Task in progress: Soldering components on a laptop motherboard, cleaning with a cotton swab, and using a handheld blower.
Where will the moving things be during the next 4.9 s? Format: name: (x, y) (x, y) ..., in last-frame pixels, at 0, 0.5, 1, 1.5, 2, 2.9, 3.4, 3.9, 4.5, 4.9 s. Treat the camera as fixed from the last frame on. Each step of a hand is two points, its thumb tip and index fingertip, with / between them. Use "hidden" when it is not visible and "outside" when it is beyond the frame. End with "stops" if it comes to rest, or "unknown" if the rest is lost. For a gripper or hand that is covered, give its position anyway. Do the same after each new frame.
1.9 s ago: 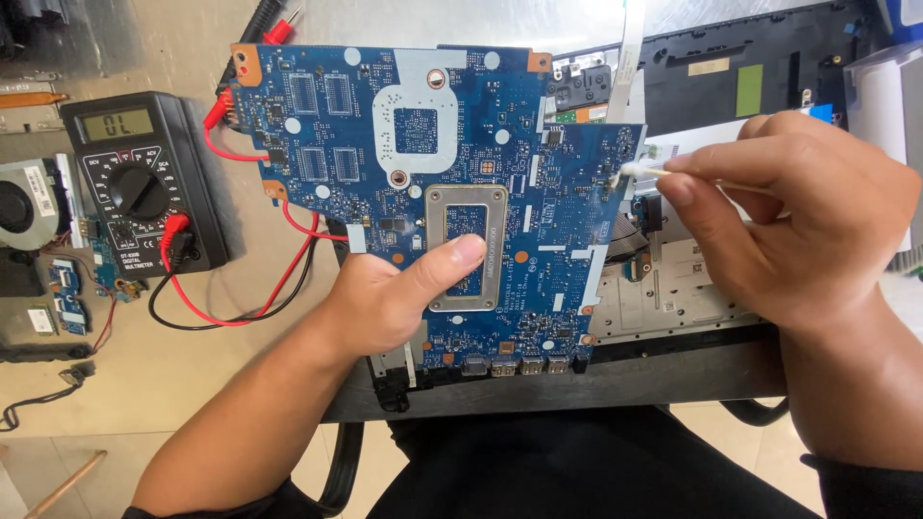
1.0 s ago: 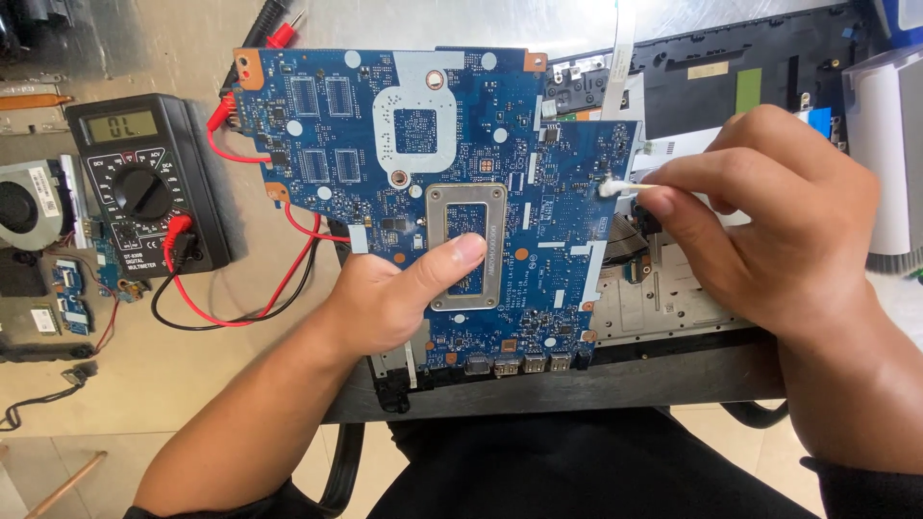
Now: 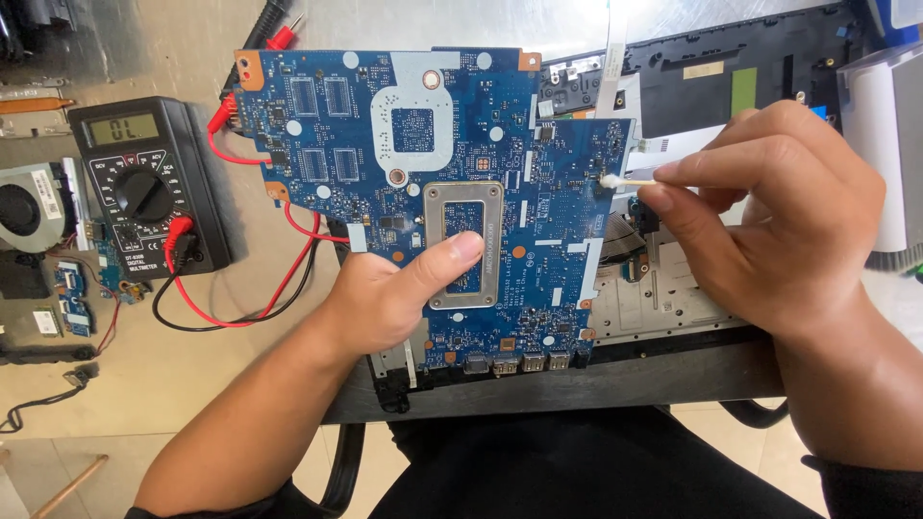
blue laptop motherboard: (451, 192) (453, 196) (451, 194) (449, 194) (448, 195) (450, 199) (450, 197) (446, 200) (461, 189) (499, 208)
cotton swab: (672, 183) (660, 186) (667, 181) (674, 188) (675, 182) (689, 190) (685, 171) (755, 143) (909, 150) outside
left hand: (471, 252)/(426, 285) (466, 257)/(383, 299) (466, 252)/(391, 292) (463, 257)/(394, 303) (456, 262)/(434, 284) (458, 264)/(454, 292) (467, 254)/(381, 291) (465, 251)/(438, 280) (469, 259)/(389, 295) (505, 270)/(419, 312)
right hand: (643, 177)/(678, 176) (660, 177)/(664, 186) (648, 174)/(673, 183) (648, 189)/(675, 187) (655, 183)/(678, 178) (662, 177)/(692, 179) (656, 171)/(682, 173) (745, 135)/(750, 133) outside/(891, 150) outside/(914, 271)

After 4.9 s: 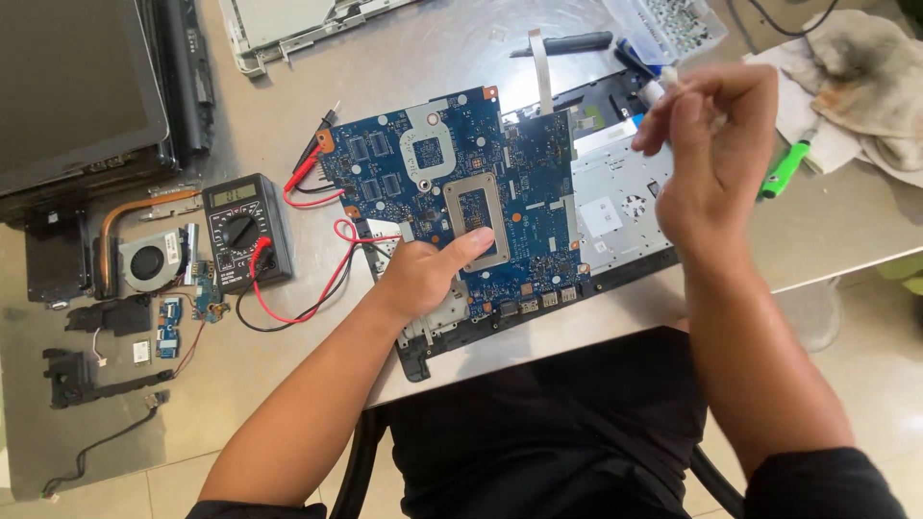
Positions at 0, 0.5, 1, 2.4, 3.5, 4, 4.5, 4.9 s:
blue laptop motherboard: (464, 190) (516, 239) (539, 244) (541, 276) (542, 282) (546, 285) (484, 354) (469, 325)
cotton swab: (681, 84) (728, 239) (784, 223) hidden hidden hidden hidden hidden
white cleaning brush with grey bristles: (712, 101) (712, 101) (712, 101) (728, 395) (730, 360) (741, 360) (687, 430) (670, 351)
left hand: (483, 240)/(423, 281) (517, 297)/(470, 328) (545, 300)/(486, 329) (546, 322)/(471, 328) (548, 333)/(471, 343) (548, 333)/(469, 354) (507, 392)/(508, 422) (492, 355)/(488, 376)
right hand: (697, 97)/(683, 101) (651, 228)/(680, 267) (726, 215)/(718, 243) (636, 347)/(698, 317) (642, 312)/(705, 287) (641, 316)/(690, 292) (592, 425)/(601, 370) (576, 355)/(583, 292)

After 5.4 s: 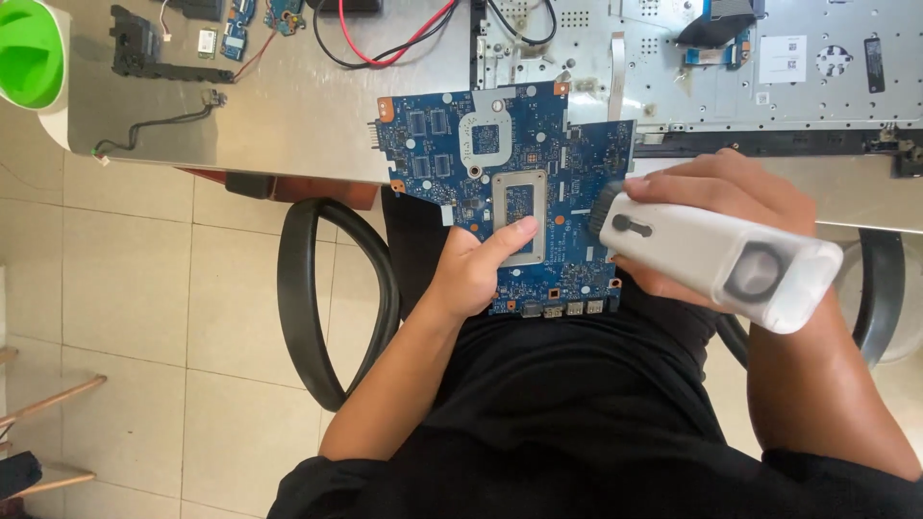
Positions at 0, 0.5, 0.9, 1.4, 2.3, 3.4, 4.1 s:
blue laptop motherboard: (512, 185) (515, 211) (528, 244) (546, 252) (578, 241) (545, 349) (566, 339)
white cleaning brush with grey bristles: (714, 255) (702, 285) (762, 300) (808, 234) (897, 187) (791, 470) (776, 477)
left hand: (531, 226)/(505, 264) (533, 250)/(526, 270) (543, 288)/(493, 321) (564, 308)/(498, 332) (596, 298)/(561, 320) (583, 403)/(564, 430) (600, 397)/(607, 377)
right hand: (618, 263)/(644, 188) (620, 306)/(635, 221) (650, 295)/(689, 232) (681, 236)/(744, 184) (814, 199)/(864, 148) (729, 398)/(760, 411) (738, 393)/(749, 407)

